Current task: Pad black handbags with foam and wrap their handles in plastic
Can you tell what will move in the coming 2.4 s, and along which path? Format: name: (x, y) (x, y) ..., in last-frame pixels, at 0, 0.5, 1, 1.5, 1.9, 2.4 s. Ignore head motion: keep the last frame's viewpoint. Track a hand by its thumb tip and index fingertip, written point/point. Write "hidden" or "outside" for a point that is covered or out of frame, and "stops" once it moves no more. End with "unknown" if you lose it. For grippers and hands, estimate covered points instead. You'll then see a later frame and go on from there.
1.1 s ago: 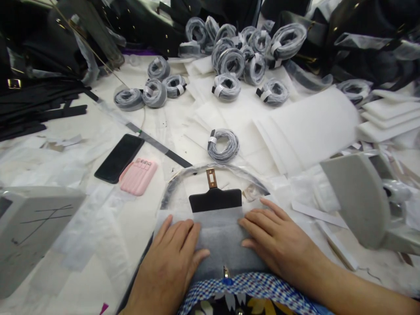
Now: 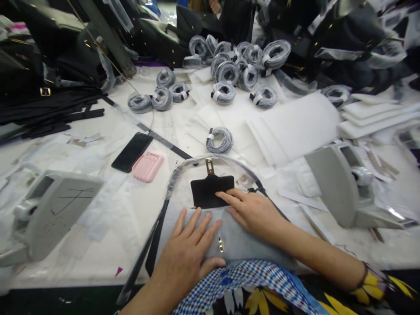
black handbag with gold clasp: (219, 234) (219, 236) (217, 232) (215, 242) (217, 245) (216, 242)
white foam sheet: (221, 240) (221, 243) (221, 241) (216, 250) (218, 263) (213, 254)
left hand: (220, 255)/(219, 223) (221, 268)/(224, 231) (222, 270)/(225, 232) (222, 271)/(220, 233) (219, 277)/(217, 257) (218, 280)/(229, 268)
right hand: (231, 208)/(218, 193) (234, 256)/(221, 224) (216, 186)/(212, 168) (231, 243)/(212, 245) (228, 245)/(215, 244) (219, 241)/(217, 239)

